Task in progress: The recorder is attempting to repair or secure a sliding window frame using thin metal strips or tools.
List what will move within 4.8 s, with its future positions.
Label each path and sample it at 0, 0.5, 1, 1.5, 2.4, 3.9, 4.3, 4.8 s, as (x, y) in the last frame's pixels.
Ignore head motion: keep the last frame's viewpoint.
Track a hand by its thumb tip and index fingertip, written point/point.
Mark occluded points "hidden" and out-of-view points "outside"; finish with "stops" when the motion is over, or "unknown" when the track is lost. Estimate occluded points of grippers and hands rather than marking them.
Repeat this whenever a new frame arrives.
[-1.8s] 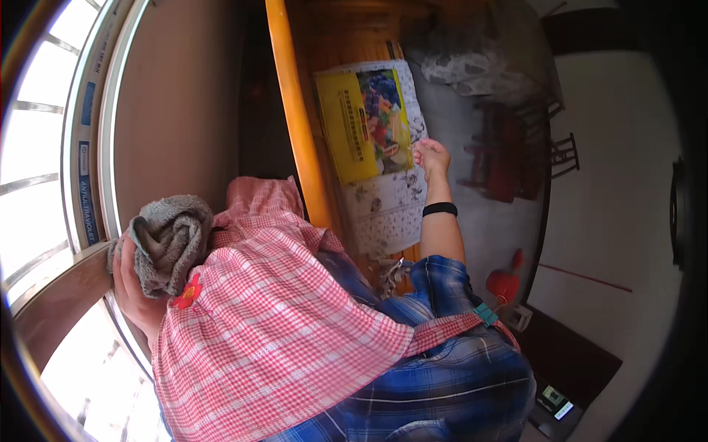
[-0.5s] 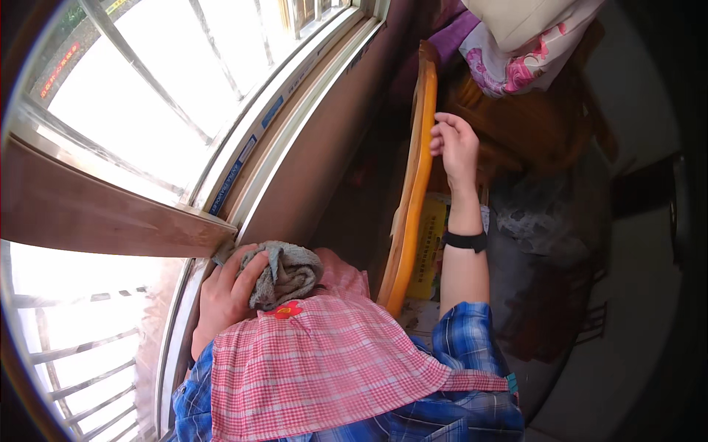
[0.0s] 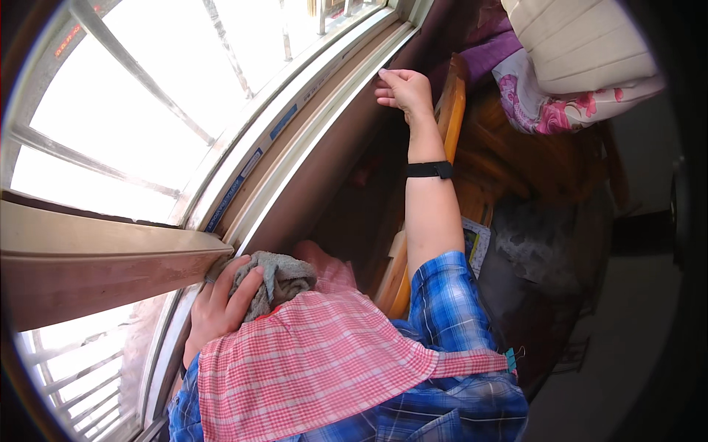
left hand: (262, 304)/(260, 269) (265, 305)/(260, 269) (265, 305)/(262, 272) (259, 299)/(265, 274) (258, 300)/(266, 274) (259, 311)/(264, 281) (265, 313)/(262, 279) (259, 317)/(261, 289)
right hand: (381, 72)/(380, 78) (377, 76)/(378, 77) (379, 78)/(379, 77) (381, 77)/(378, 77) (380, 78)/(380, 78) (384, 29)/(382, 33) (387, 22)/(384, 29) (404, 19)/(404, 17)

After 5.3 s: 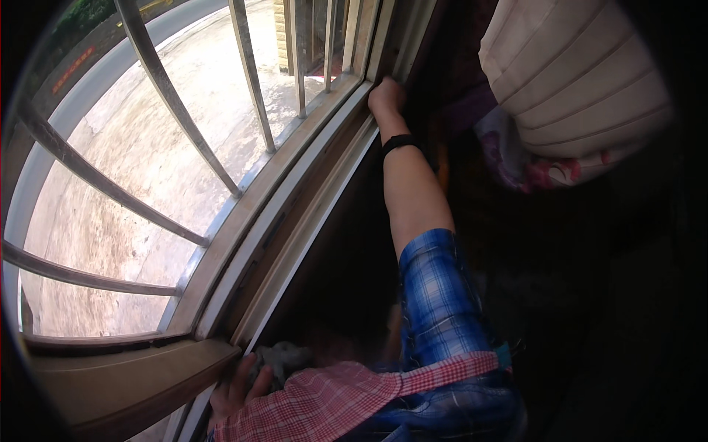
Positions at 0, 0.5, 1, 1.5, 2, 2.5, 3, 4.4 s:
left hand: (264, 392)/(267, 372) (266, 395)/(268, 374) (266, 397)/(270, 373) (268, 396)/(270, 373) (269, 395)/(270, 373) (268, 394)/(271, 374) (267, 392)/(271, 372) (248, 373)/(251, 357)
right hand: (380, 88)/(381, 85) (377, 95)/(377, 97) (383, 85)/(379, 88) (380, 86)/(378, 89) (381, 87)/(384, 84) (381, 88)/(383, 89) (382, 83)/(383, 87) (457, 347)/(458, 345)

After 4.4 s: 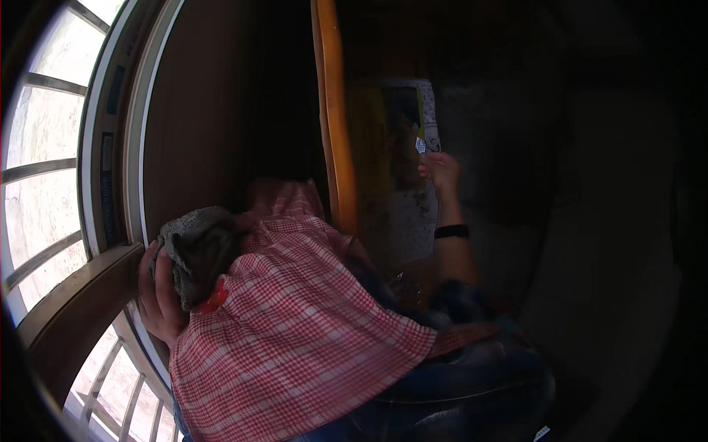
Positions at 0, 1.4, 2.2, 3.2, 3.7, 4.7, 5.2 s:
left hand: (179, 273)/(163, 250) (211, 289)/(186, 255) (208, 291)/(190, 265) (206, 291)/(196, 265) stops
right hand: (422, 158)/(423, 157) outside outside outside outside outside outside

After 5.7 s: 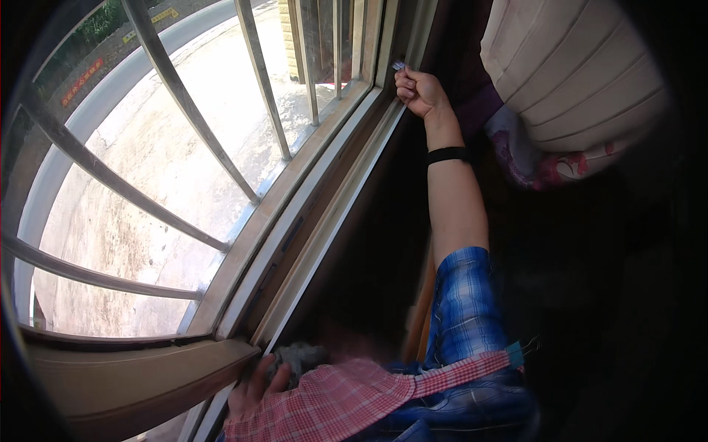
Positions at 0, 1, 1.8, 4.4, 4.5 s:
gray cleaning cloth: (297, 359) (300, 345) (312, 318) (313, 341) (313, 340)
long strip of protective film: (398, 66) outside hidden hidden hidden
left hand: (283, 395)/(287, 373) (298, 371)/(291, 341) (303, 331)/(306, 310) (306, 349)/(313, 335) (306, 348)/(314, 334)
right hand: (404, 64)/(403, 71) outside/(463, 8) unknown

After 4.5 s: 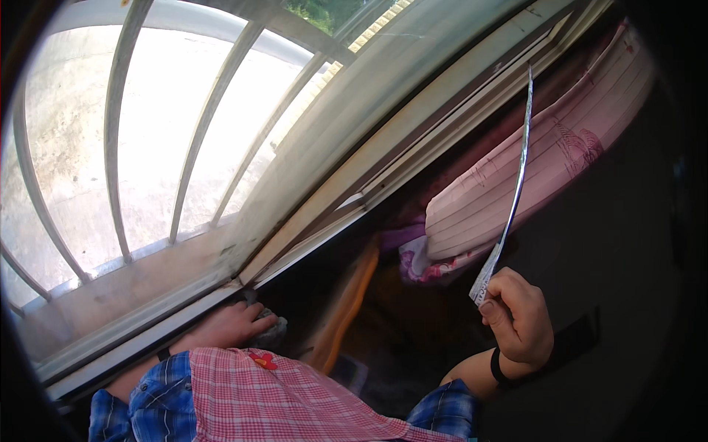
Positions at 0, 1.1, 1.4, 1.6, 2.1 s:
gray cleaning cloth: (270, 327) (263, 318) (265, 309) (265, 313) (276, 316)
long strip of protective film: (519, 188) (446, 137) (446, 137) (458, 140) (478, 117)
left hand: (255, 335)/(276, 320) (256, 345)/(265, 323) (272, 335)/(261, 312) (263, 345)/(263, 318) (265, 334)/(276, 309)
right hand: (483, 306)/(489, 300) (488, 106)/(489, 115) (484, 113)/(472, 118) (497, 108)/(482, 104) (532, 73)/(525, 73)

